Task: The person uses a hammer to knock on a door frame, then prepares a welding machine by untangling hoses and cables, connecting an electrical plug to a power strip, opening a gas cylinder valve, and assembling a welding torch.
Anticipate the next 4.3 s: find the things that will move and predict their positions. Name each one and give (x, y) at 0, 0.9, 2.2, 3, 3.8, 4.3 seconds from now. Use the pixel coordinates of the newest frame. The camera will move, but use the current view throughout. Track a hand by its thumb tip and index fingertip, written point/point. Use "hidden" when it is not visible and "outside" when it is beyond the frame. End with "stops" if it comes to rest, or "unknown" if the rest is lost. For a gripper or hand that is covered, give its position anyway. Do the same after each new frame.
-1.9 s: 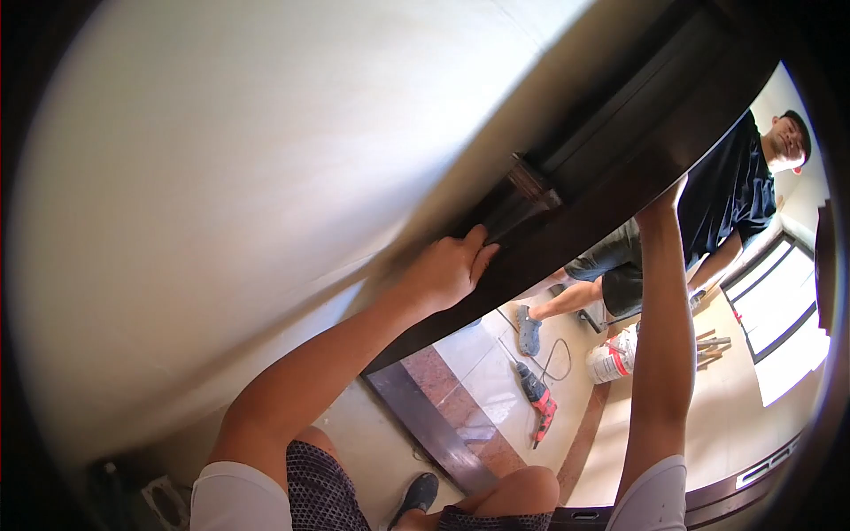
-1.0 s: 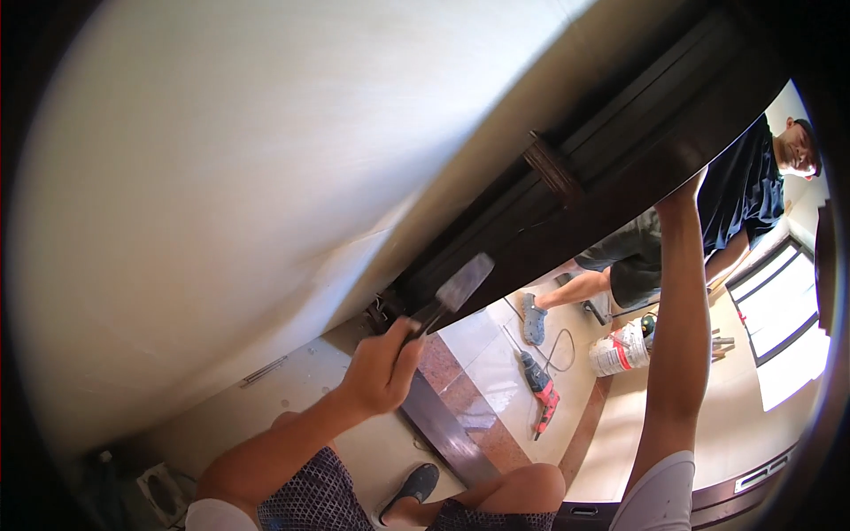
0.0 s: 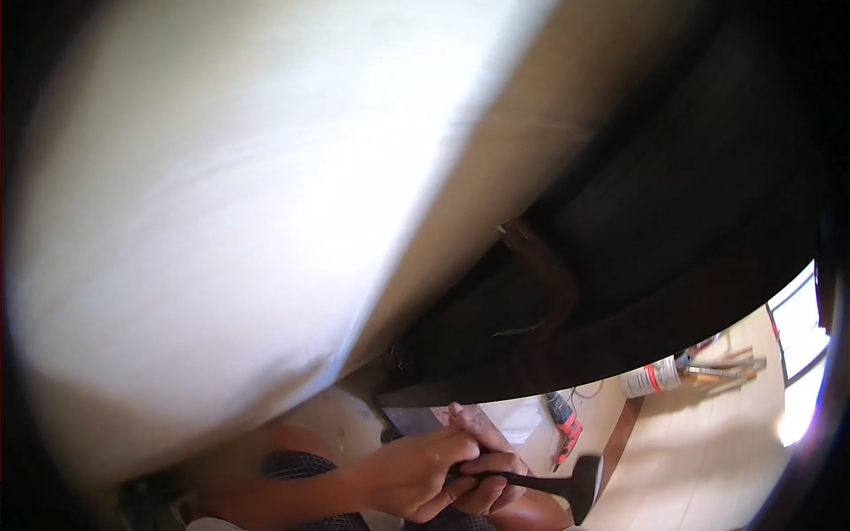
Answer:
hammer with black and yellow handle: (538, 483) (474, 375) (497, 308) (483, 332) (489, 314) (490, 364)
left hand: (471, 486)/(483, 461) (457, 408)/(458, 371) (456, 410)/(450, 378) (457, 408)/(452, 380) (449, 403)/(444, 381) (462, 410)/(456, 377)
right hand: (495, 479)/(471, 459) (448, 420)/(411, 402) (457, 314)/(456, 314) (451, 315)/(450, 310) (438, 320)/(447, 318) (450, 353)/(439, 340)

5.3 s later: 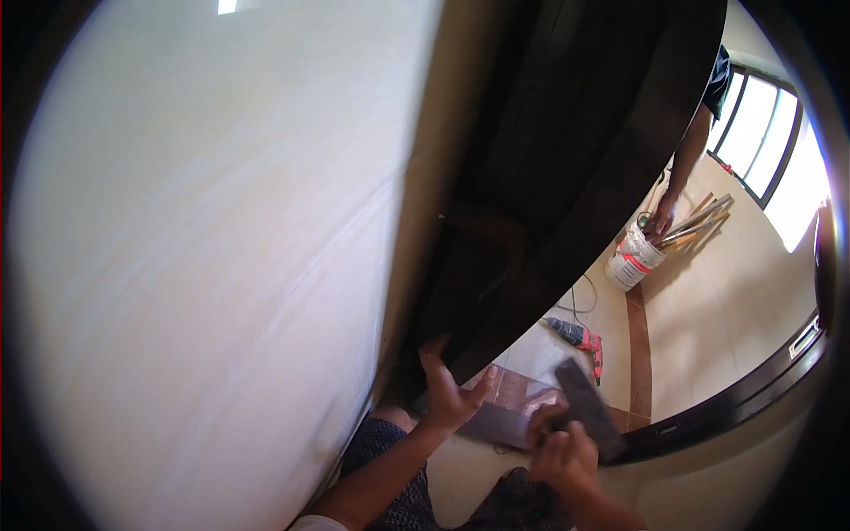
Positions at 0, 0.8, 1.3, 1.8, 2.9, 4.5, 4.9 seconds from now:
hammer with black and yellow handle: (571, 417) (790, 125) outside outside outside outside outside
left hand: (490, 369)/(447, 338) (607, 231)/(571, 200) (692, 115)/(630, 56) (698, 77)/(623, 32) (712, 90)/(634, 33) (726, 77)/(643, 24) (721, 78)/(636, 28)

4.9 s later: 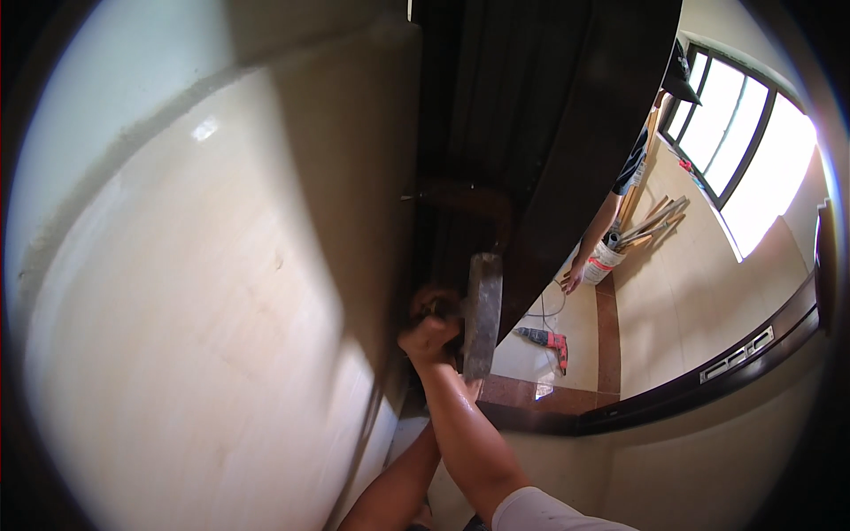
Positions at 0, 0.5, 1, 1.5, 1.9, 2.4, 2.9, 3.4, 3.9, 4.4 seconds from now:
hammer with black and yellow handle: (462, 312) (463, 283) (452, 241) (463, 255) (457, 259) (448, 236) (474, 394) hidden hidden hidden
left hand: (492, 354)/(458, 328) (492, 359)/(458, 332) (488, 352)/(468, 338) (492, 354)/(467, 332) (488, 354)/(463, 333) (490, 353)/(470, 337) (469, 396)/(457, 374) (549, 270)/(517, 239) (552, 247)/(530, 225) (556, 257)/(537, 245)
right hand: (427, 309)/(425, 300) (418, 294)/(439, 281) (420, 281)/(433, 270) (425, 288)/(433, 285) (413, 288)/(424, 277) (422, 284)/(423, 278) (454, 407)/(439, 393) unknown

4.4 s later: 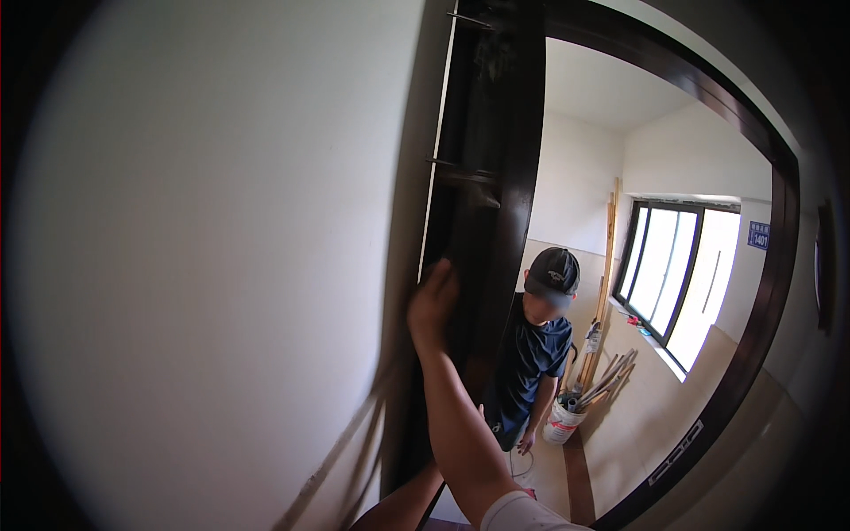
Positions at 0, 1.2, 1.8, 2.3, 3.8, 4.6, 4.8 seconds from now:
hammer with black and yellow handle: (461, 230) (454, 225) (453, 206) (466, 231) (444, 244) (465, 226) (468, 199)
right hand: (446, 260)/(432, 272) (427, 246)/(429, 252) (437, 233)/(426, 255) (449, 250)/(439, 257) (439, 268)/(430, 272) (444, 239)/(444, 232) (454, 226)/(453, 224)

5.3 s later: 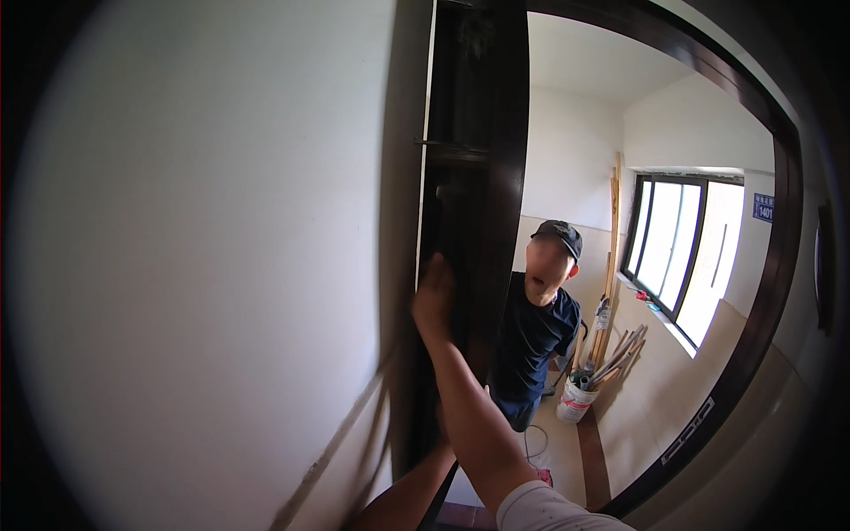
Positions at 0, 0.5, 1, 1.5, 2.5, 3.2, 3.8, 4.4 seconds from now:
hammer with black and yellow handle: (444, 226) (451, 218) (442, 183) (447, 192) (486, 194) (462, 169) (464, 216) (472, 103)
left hand: (496, 403)/(483, 400) (494, 402)/(481, 397) (494, 404)/(480, 400) (496, 405)/(482, 400) (480, 388)/(465, 385) stops
right hand: (434, 257)/(426, 264) (439, 236)/(436, 248) (434, 212)/(423, 236) (431, 220)/(426, 230) (534, 195)/(559, 163) (497, 149)/(525, 130) (494, 160)/(518, 135) (521, 85)/(561, 70)

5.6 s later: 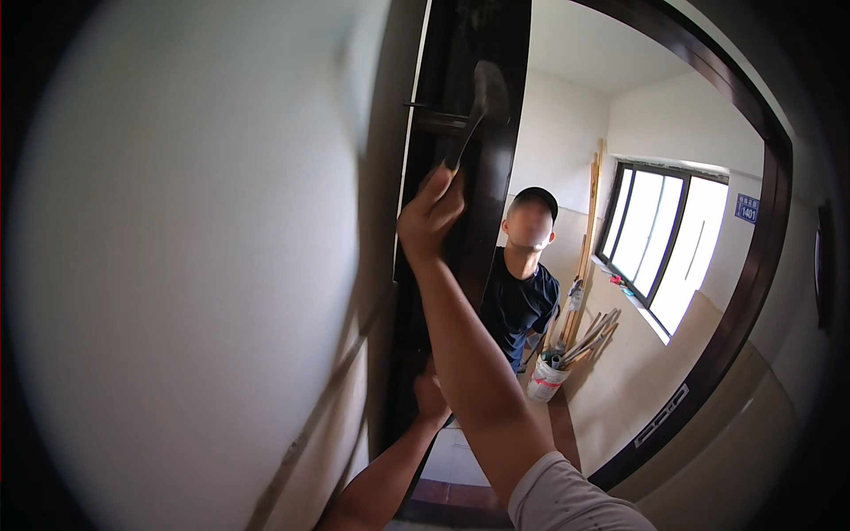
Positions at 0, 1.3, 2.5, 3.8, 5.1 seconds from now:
hammer with black and yellow handle: (467, 133) (469, 149) (463, 180) (460, 182) (439, 138)
right hand: (435, 168)/(430, 169) (439, 180)/(430, 184) (519, 187)/(538, 151) (493, 141)/(522, 102) (430, 165)/(421, 195)

